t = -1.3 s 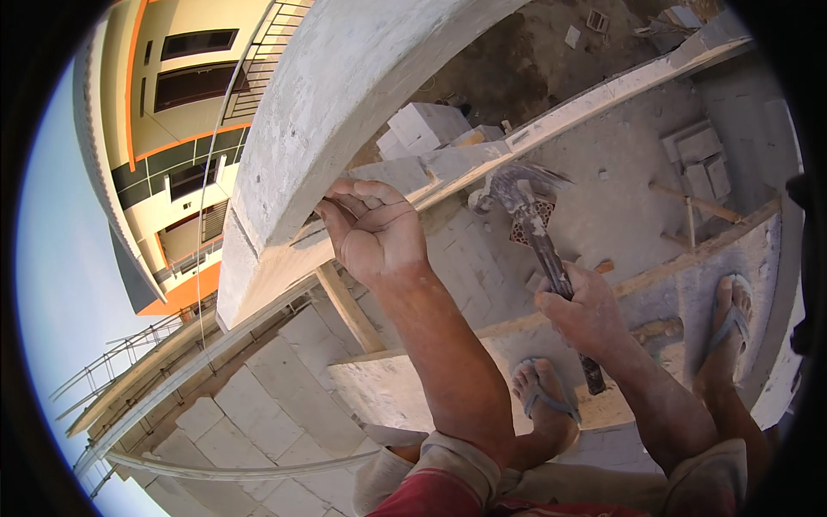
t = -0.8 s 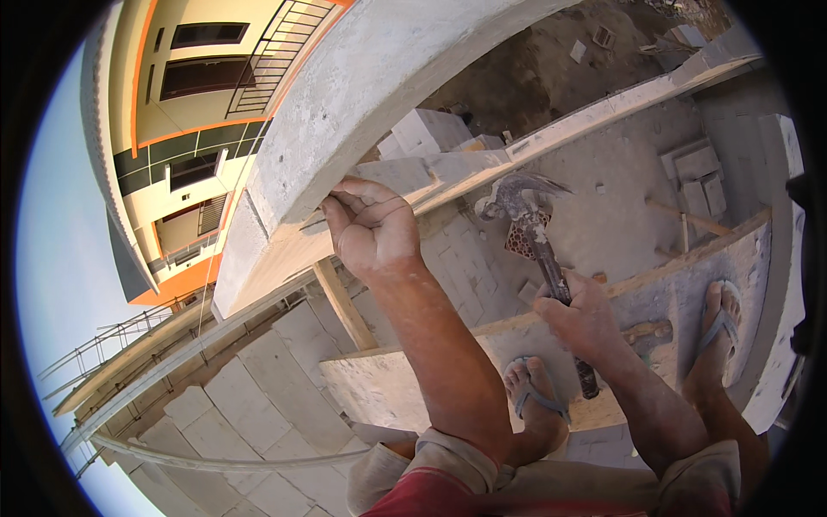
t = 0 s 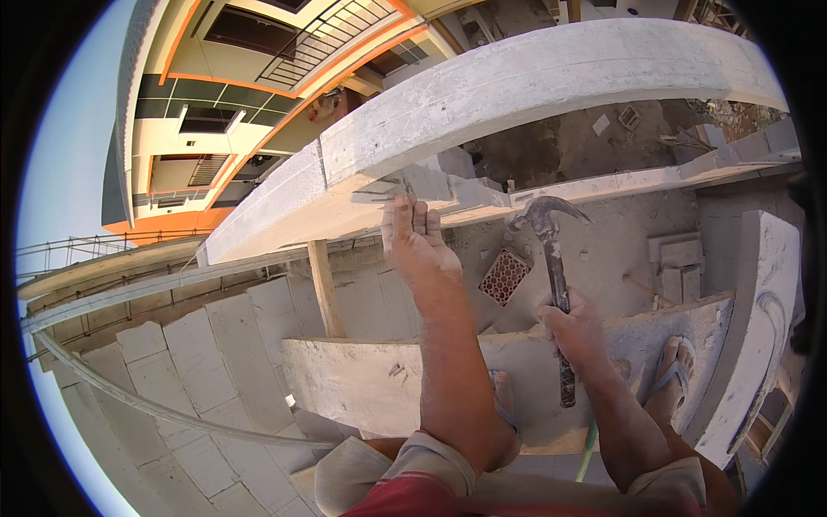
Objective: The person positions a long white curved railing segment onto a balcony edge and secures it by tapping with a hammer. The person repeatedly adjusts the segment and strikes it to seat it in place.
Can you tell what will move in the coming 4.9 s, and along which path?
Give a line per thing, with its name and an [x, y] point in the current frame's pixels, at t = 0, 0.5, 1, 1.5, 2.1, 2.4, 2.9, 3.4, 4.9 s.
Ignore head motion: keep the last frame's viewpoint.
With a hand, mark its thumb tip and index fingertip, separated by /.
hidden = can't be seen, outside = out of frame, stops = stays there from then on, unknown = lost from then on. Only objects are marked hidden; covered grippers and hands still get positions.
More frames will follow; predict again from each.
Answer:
claw hammer with dark handle: [554, 269] [544, 266] [587, 292] [784, 326] [761, 324] [778, 310] [780, 303] [783, 304] [764, 422]
small metal nail: [408, 190] [401, 195] [550, 197] [619, 168] hidden hidden hidden hidden hidden
left hand: [395, 200]/[397, 192] [375, 205]/[382, 196] [508, 176]/[511, 177] [620, 185]/[621, 188] [693, 250]/[684, 238] [725, 286]/[716, 267] [728, 289]/[714, 249] [716, 263]/[712, 248] [769, 206]/[765, 212]
right hand: [544, 310]/[546, 313] [536, 307]/[538, 311] [628, 330]/[625, 319] [776, 374]/[782, 369] [753, 360]/[763, 358] [751, 327]/[761, 298] [728, 303]/[727, 276] [760, 328]/[771, 302] [751, 430]/[745, 440]

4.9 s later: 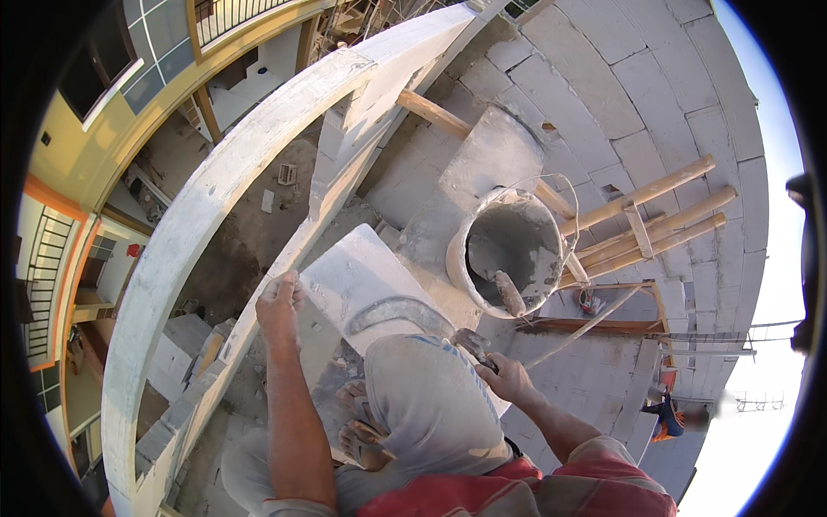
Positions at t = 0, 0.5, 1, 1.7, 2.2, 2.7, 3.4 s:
claw hammer with dark handle: [481, 354] hidden hidden [460, 268] [435, 77] [403, 54] [407, 63]
left hand: [288, 277]/[296, 277] [270, 296]/[277, 289] [284, 313]/[293, 296] [304, 224]/[308, 229] [243, 190]/[255, 198] [237, 183]/[239, 182] [240, 180]/[246, 178]
right hand: [477, 367]/[490, 368] [495, 332]/[505, 332] [481, 335]/[490, 336] [483, 289]/[484, 308] [463, 115]/[463, 137] [426, 82]/[429, 96] [430, 83]/[432, 95]

